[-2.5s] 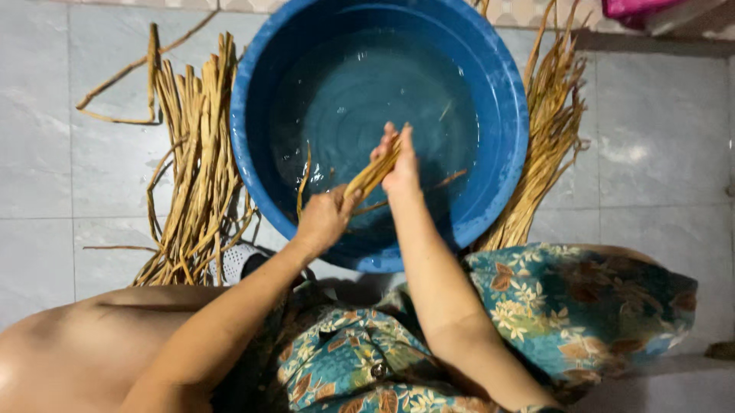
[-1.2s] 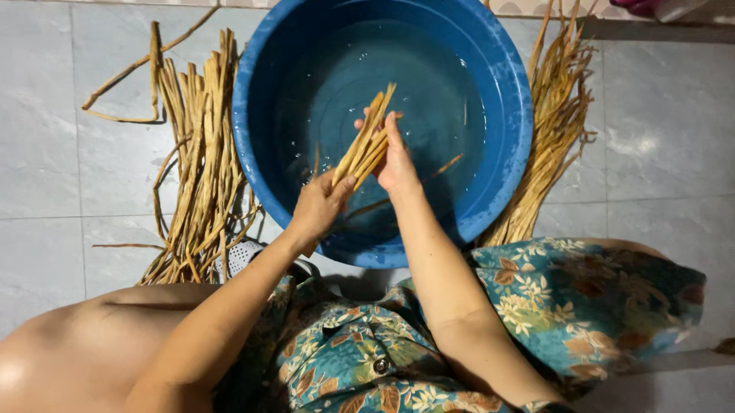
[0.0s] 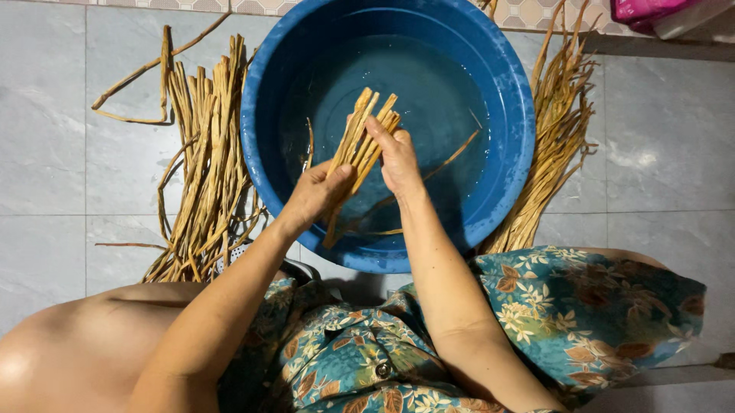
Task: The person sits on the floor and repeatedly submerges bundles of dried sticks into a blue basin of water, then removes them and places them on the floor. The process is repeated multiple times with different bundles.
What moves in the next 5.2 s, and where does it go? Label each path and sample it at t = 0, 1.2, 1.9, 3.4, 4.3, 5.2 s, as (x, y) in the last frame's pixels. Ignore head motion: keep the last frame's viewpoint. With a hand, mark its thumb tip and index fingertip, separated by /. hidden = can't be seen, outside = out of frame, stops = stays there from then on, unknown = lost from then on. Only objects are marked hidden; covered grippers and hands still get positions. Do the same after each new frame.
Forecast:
bundle of dried tan stalks: (351, 158) (361, 168) (370, 152) (351, 103) (367, 126) hidden
left hand: (348, 170)/(355, 173) (359, 183)/(349, 184) (344, 151)/(344, 178) (350, 162)/(353, 162) (365, 170)/(362, 178) (348, 150)/(336, 145)
right hand: (370, 119)/(357, 118) (380, 125)/(376, 122) (415, 108)/(398, 119) (341, 181)/(346, 160) (349, 213)/(350, 214) outside

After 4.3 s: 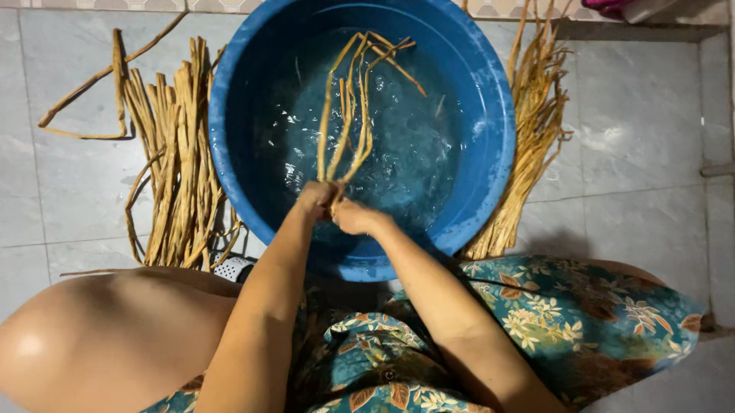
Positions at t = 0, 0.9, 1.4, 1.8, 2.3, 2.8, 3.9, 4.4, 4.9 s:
bundle of dried tan stalks: (127, 112) (127, 112) (127, 112) (127, 112) (127, 112) (127, 112) (65, 155) (187, 99) (248, 106)
left hand: (346, 173)/(343, 180) (327, 153)/(314, 148) (321, 142)/(317, 130) (217, 82)/(209, 67) (157, 144)/(126, 142) (166, 129)/(118, 105) (83, 141)/(73, 126) (186, 140)/(175, 113) (168, 167)/(159, 146)
right hand: (332, 218)/(334, 218) outside (520, 266)/(517, 267) (592, 165)/(587, 159) (489, 172)/(478, 143) (499, 151)/(497, 125) (472, 145)/(463, 111) (286, 166)/(220, 106) (375, 86)/(368, 66)

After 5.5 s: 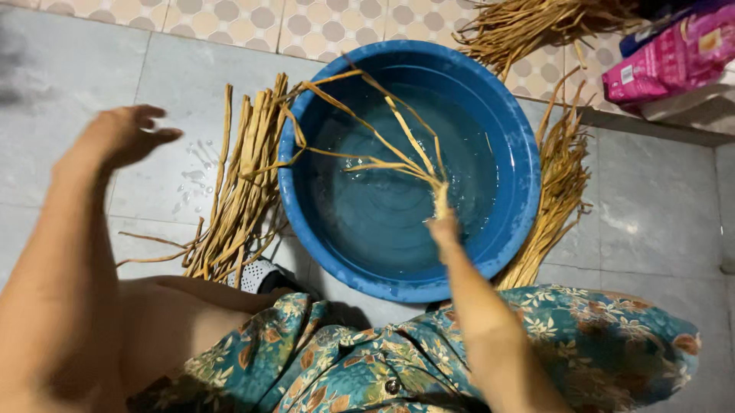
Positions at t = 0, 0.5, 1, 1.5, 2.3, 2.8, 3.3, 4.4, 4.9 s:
bundle of dried tan stalks: (408, 161) (398, 162) (405, 155) (405, 154) (385, 153) (377, 162) (390, 163) (411, 228) (390, 189)
left hand: (184, 137)/(165, 113) (292, 175)/(279, 147) (206, 155)/(165, 130) (276, 158)/(268, 158) (377, 196)/(381, 209) (375, 240)/(367, 238) (386, 234)/(386, 230) (365, 241)/(363, 234) (350, 226)/(337, 227)
right hand: (421, 214)/(437, 207) (414, 215)/(427, 208) (411, 216)/(418, 220) (402, 217)/(404, 214) (378, 204)/(375, 212) (373, 247)/(374, 248) (371, 243)/(369, 238) (446, 194)/(440, 194) (390, 178)/(376, 184)

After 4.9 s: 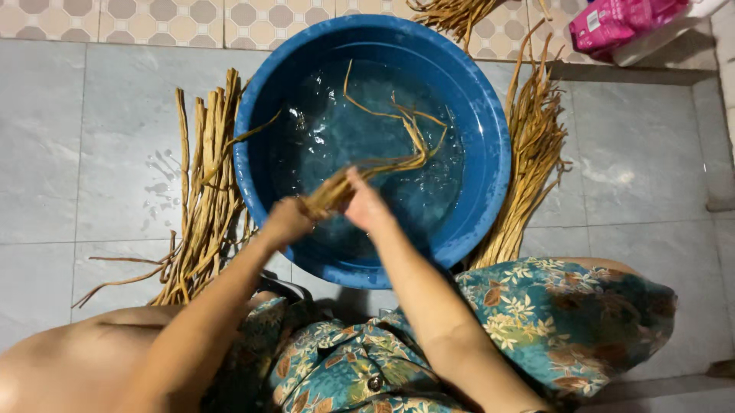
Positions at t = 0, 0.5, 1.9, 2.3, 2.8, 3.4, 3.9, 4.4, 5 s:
bundle of dried tan stalks: (362, 174) (342, 192) (332, 164) (349, 189) (328, 167) (331, 195) (335, 175) (329, 193) (325, 181)
left hand: (325, 219)/(314, 221) (250, 204)/(257, 196) (311, 194)/(313, 196) (309, 211)/(307, 218) (277, 181)/(279, 187) (247, 196)/(253, 198) (296, 191)/(294, 192) (266, 208)/(266, 208) (277, 200)/(273, 202)
right hand: (360, 164)/(347, 171) (453, 164)/(440, 168) (349, 162)/(343, 173) (395, 172)/(390, 177) (407, 157)/(415, 159) (425, 175)/(426, 180) (353, 158)/(353, 166) (407, 168)/(403, 176) (376, 153)/(363, 161)

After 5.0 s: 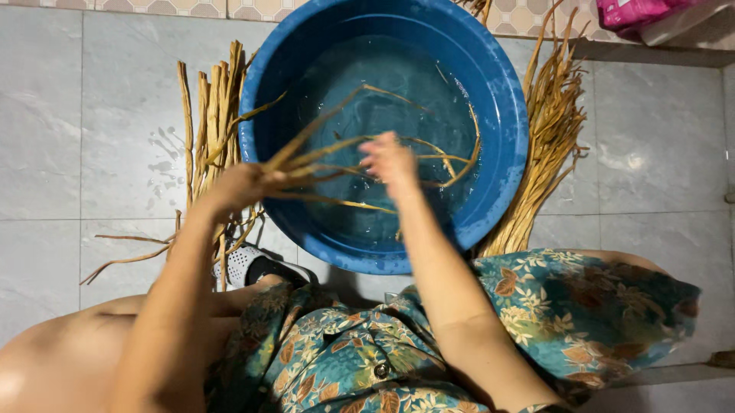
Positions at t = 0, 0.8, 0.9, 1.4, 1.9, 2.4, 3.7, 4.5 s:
bundle of dried tan stalks: (333, 163) (313, 162) (320, 168) (315, 170) (332, 180) (404, 188) (360, 179) (332, 160)
left hand: (283, 182)/(279, 183) (248, 173)/(253, 169) (291, 187)/(289, 181) (219, 158)/(224, 160) (292, 183)/(293, 181) (312, 167)/(306, 146) (362, 191)/(361, 192) (349, 180)/(343, 180)
right hand: (386, 134)/(372, 143) (382, 147)/(413, 122) (334, 186)/(351, 128) (386, 186)/(381, 169) (331, 216)/(318, 153) (389, 186)/(388, 185) (395, 125)/(380, 121) (340, 140)/(334, 137)

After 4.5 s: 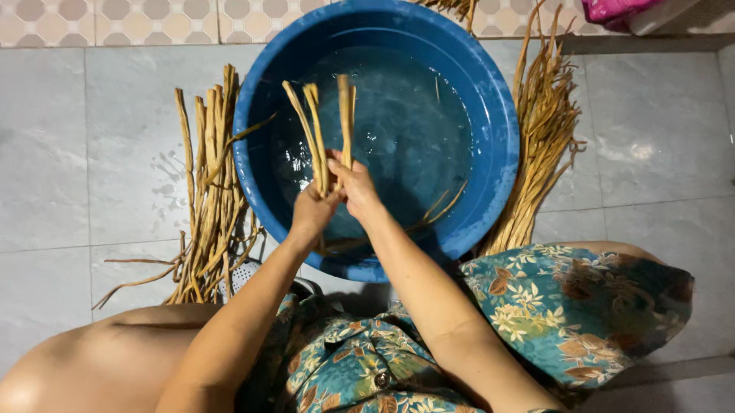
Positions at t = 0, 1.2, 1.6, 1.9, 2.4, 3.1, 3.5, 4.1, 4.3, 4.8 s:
bundle of dried tan stalks: (327, 172) (365, 191) (334, 180) (380, 207) (346, 183) (339, 177) (364, 190) (349, 176) (352, 172) (339, 167)
left hand: (346, 190)/(340, 191) (362, 208)/(359, 209) (345, 189)/(340, 198) (376, 217)/(374, 218) (359, 198)/(350, 211) (347, 196)/(345, 202) (361, 214)/(356, 211) (353, 184)/(362, 193) (352, 181)/(359, 188) (336, 169)/(350, 167)
right hand: (334, 151)/(328, 149) (435, 129)/(409, 135) (325, 163)/(318, 172) (418, 133)/(405, 141) (335, 159)/(331, 159) (335, 156)/(325, 154) (381, 129)/(369, 131) (366, 132)/(349, 146) (385, 126)/(364, 128) (356, 131)/(348, 139)

